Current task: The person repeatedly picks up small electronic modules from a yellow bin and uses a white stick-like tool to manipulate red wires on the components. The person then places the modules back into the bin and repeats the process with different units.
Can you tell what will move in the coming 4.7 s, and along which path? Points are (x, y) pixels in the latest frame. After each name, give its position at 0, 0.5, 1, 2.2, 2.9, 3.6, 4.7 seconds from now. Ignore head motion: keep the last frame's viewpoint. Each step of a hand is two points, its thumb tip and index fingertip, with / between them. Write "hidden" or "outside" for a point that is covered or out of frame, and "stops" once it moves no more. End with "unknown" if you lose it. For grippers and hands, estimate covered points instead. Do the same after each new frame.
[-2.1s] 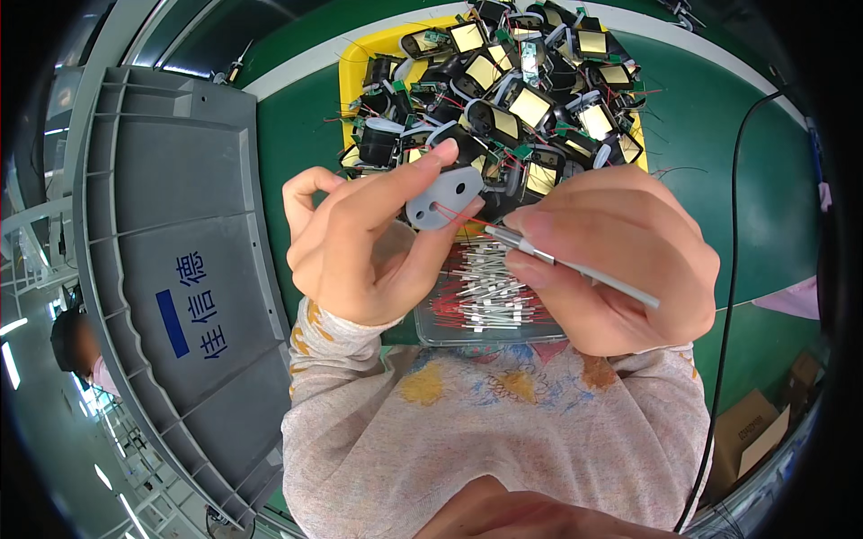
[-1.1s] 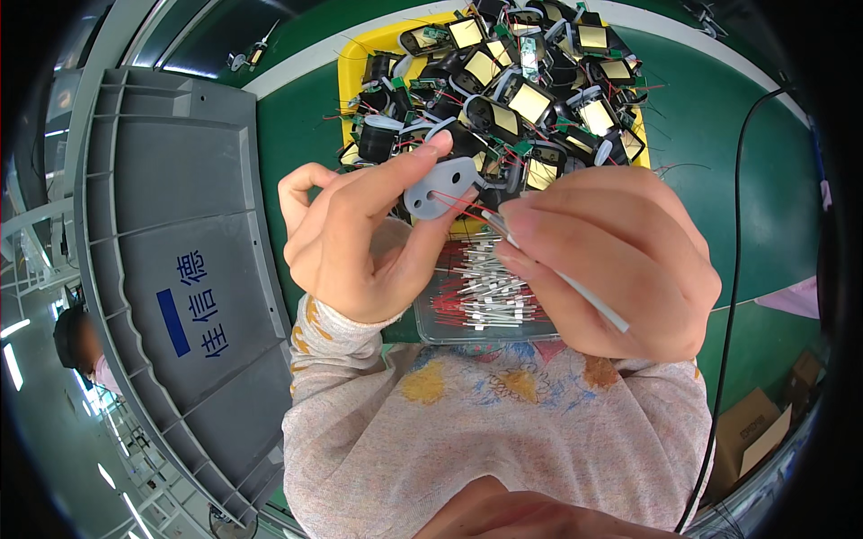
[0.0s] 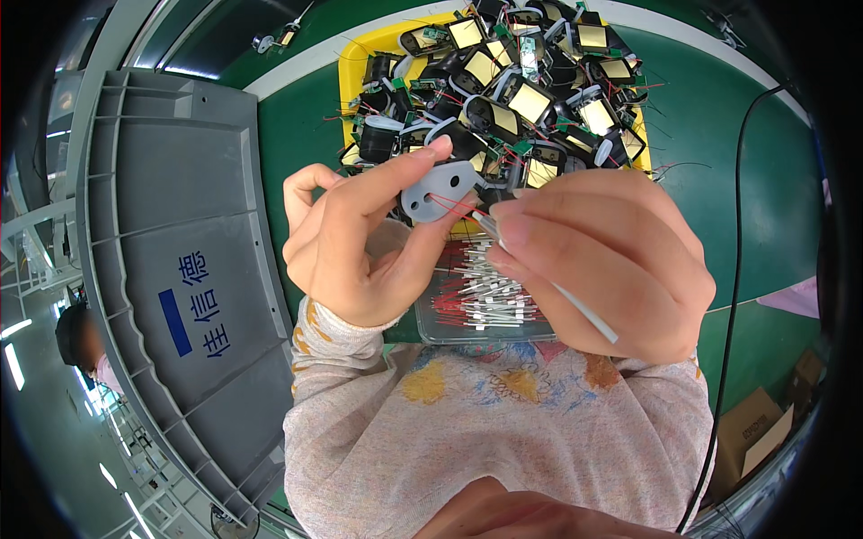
black module with gray oval cap: (438, 191) (446, 188) (422, 224) (450, 211) (450, 163) (424, 159) hidden
white and metal rod with red wires: (553, 284) (533, 261) (515, 229) (496, 203) (542, 130) (469, 83) hidden
left hand: (447, 192)/(423, 151) (431, 189)/(421, 153) (477, 272)/(414, 173) (470, 234)/(447, 177) (468, 185)/(450, 109) (440, 186)/(401, 118) (375, 16)/outside
right hand: (510, 242)/(515, 229) (500, 229)/(507, 209) (516, 232)/(505, 202) (517, 205)/(516, 185) (524, 156)/(520, 77) (444, 131)/(460, 43) (634, 190)/(633, 185)

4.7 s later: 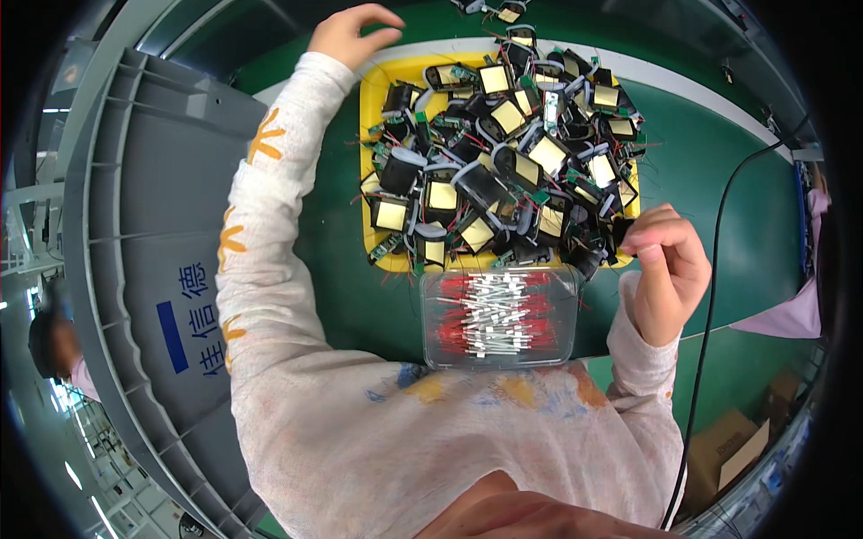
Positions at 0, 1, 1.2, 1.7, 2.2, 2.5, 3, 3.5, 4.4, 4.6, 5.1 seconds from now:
black module with gray oval cap: hidden hidden hidden (474, 206) (480, 290) (496, 285) (491, 240) (484, 246) (476, 239) stops
white and metal rod with red wires: hidden hidden (475, 316) (576, 281) (598, 191) (595, 201) (626, 268) (617, 280) (580, 314) (551, 292) (533, 294)
left hand: (392, 42)/(388, 24) (385, 59)/(385, 43) (393, 92)/(386, 57) (477, 228)/(483, 180) (483, 344)/(494, 259) (502, 340)/(511, 262) (497, 264)/(469, 200) (494, 257)/(462, 216) (483, 244)/(452, 214) (481, 251)/(450, 214) (481, 253)/(450, 216)
right hand: (634, 241)/(634, 238) (498, 313)/(494, 300) (495, 332)/(487, 316) (568, 306)/(565, 277) (584, 208)/(590, 171) (578, 218)/(591, 181) (602, 282)/(631, 244) (573, 285)/(615, 251) (531, 297)/(587, 282) (522, 298)/(589, 293) (519, 302)/(569, 291)

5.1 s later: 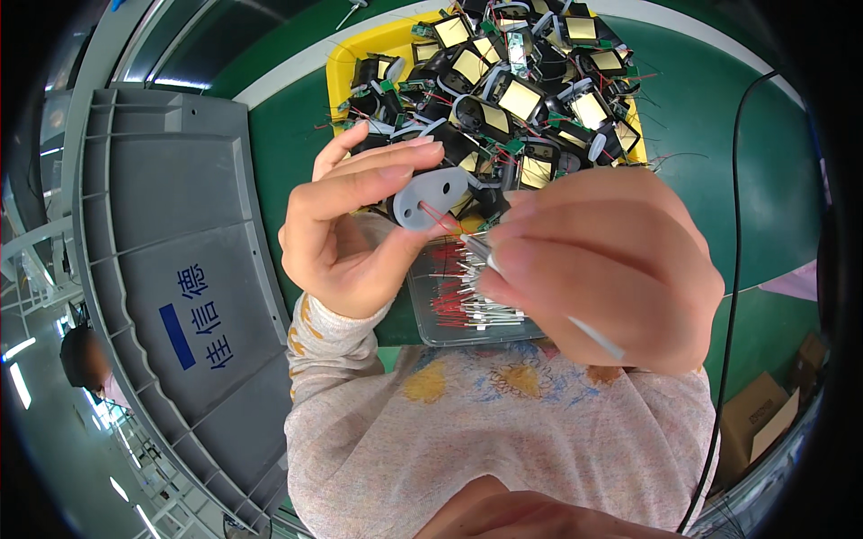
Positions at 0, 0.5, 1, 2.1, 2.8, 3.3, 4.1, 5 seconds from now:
black module with gray oval cap: (429, 199) (429, 198) (426, 197) (423, 201) (435, 211) (423, 219) (449, 229) (440, 231)
white and metal rod with red wires: (485, 253) (558, 255) (493, 240) (490, 248) (465, 233) (467, 211) hidden hidden
left hand: (445, 212)/(388, 175) (447, 209)/(390, 169) (444, 209)/(387, 170) (443, 217)/(380, 176) (450, 227)/(398, 174) (465, 249)/(419, 183) (468, 263)/(455, 204) (465, 262)/(446, 201)
right hand: (483, 265)/(517, 245) (510, 245)/(553, 208) (488, 249)/(535, 242) (484, 263)/(537, 245) (479, 249)/(493, 241) (502, 218)/(491, 192) (504, 238)/(500, 213) (517, 233)/(505, 206)

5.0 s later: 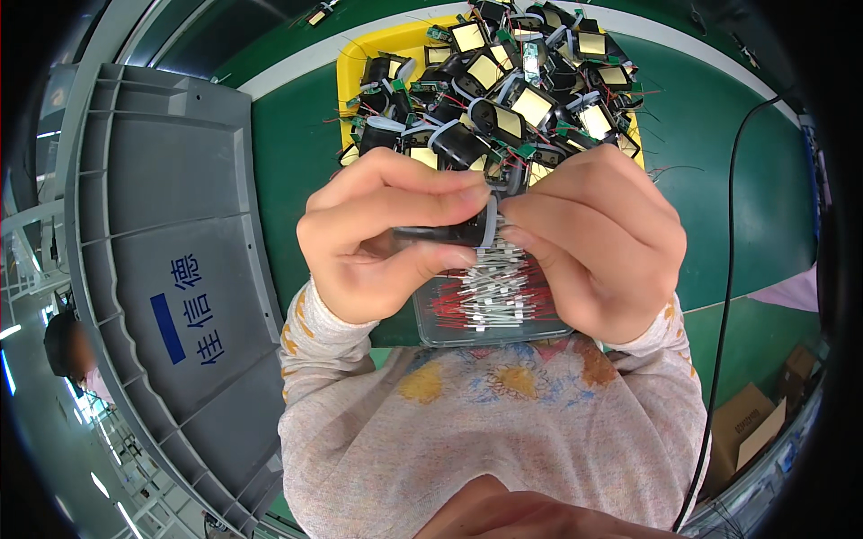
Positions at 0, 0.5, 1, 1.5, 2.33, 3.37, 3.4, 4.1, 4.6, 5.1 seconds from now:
black module with gray oval cap: (458, 226) (447, 167) (435, 155) (377, 120) hidden hidden hidden hidden hidden hidden
white and metal rod with red wires: hidden (531, 142) (449, 74) (359, 49) hidden hidden hidden hidden hidden hidden
black module with gray oval cap: hidden hidden hidden hidden hidden (437, 126) (437, 126) (436, 174) (482, 228) (476, 219)
white and metal rod with red wires: hidden hidden hidden hidden hidden hidden hidden (601, 141) (552, 139) (684, 115)
left hand: (480, 258)/(467, 196) (453, 192)/(430, 120) (442, 179)/(389, 119) (369, 136)/(334, 92) (423, 35)/(433, 27) (442, 118)/(449, 71) (441, 131)/(444, 78) (461, 226)/(451, 140) (493, 281)/(503, 204) (488, 264)/(495, 191)
right hand: (530, 232)/(524, 204) (574, 130)/(539, 36) (446, 119)/(455, 40) (515, 52)/outside (703, 198)/(678, 200) (517, 275)/(506, 266) (517, 277)/(507, 268) (626, 139)/(599, 89) (541, 169)/(539, 124) (668, 123)/(675, 77)

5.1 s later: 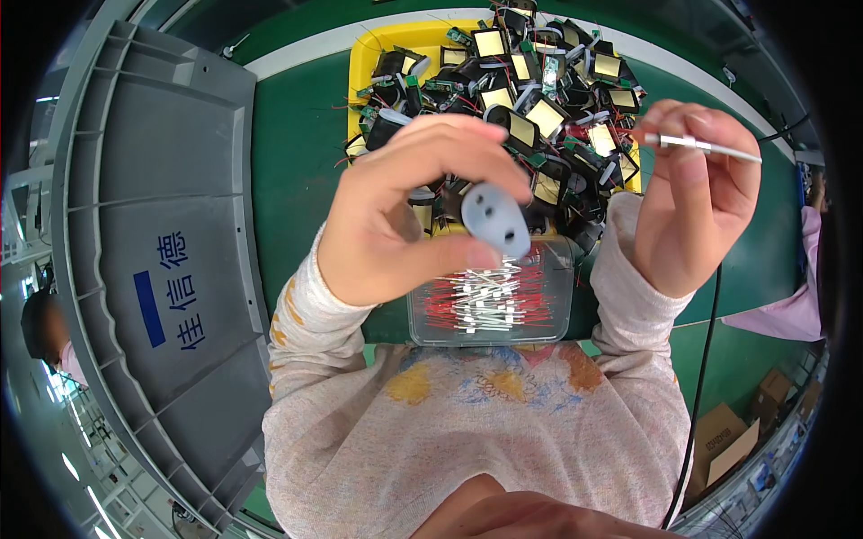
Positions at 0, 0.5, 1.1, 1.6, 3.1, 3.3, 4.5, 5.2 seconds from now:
black module with gray oval cap: (491, 220) (474, 187) (465, 184) (460, 180) (458, 187) stops
white and metal rod with red wires: (694, 144) (610, 266) (568, 269) (536, 248) (536, 238) (540, 242) (521, 229) (520, 226)
left hand: (498, 265)/(512, 194) (474, 202)/(456, 157) (458, 196)/(450, 148) (475, 194)/(451, 137) (467, 198)/(451, 143) stops
right hand: (679, 149)/(691, 110) (544, 258)/(611, 237) (522, 255)/(589, 245) (522, 248)/(575, 246) (531, 239)/(558, 221) (525, 245)/(566, 231) (534, 240)/(561, 233) (537, 243)/(561, 236)

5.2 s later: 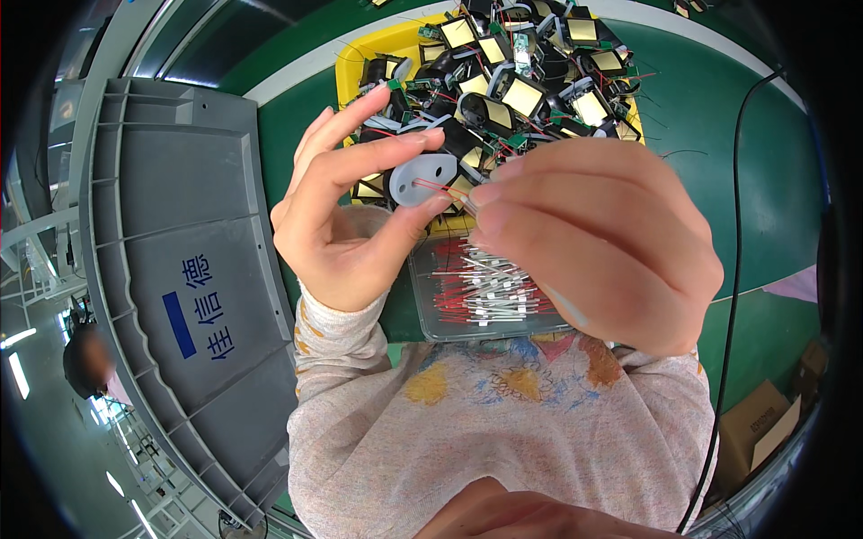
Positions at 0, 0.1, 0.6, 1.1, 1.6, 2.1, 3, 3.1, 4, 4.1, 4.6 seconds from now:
white and metal rod with red wires: (475, 212) (476, 212) (473, 216) (527, 239) (488, 224) (478, 218) (486, 233) (487, 235) (470, 232) (467, 229) (470, 220)
left hand: (440, 189)/(406, 139) (438, 189)/(408, 138) (441, 196)/(412, 143) (442, 202)/(412, 145) (437, 202)/(411, 144) (439, 200)/(415, 147) (438, 210)/(412, 153) (436, 210)/(410, 153) (432, 205)/(405, 151) unknown
right hand: (506, 226)/(509, 216) (506, 226)/(509, 215) (504, 233)/(506, 218) (505, 226)/(517, 199) (504, 232)/(510, 211) (509, 233)/(512, 225) (500, 243)/(517, 220) (495, 240)/(519, 221) (500, 239)/(506, 221) (499, 255)/(503, 228) (498, 239)/(503, 221)

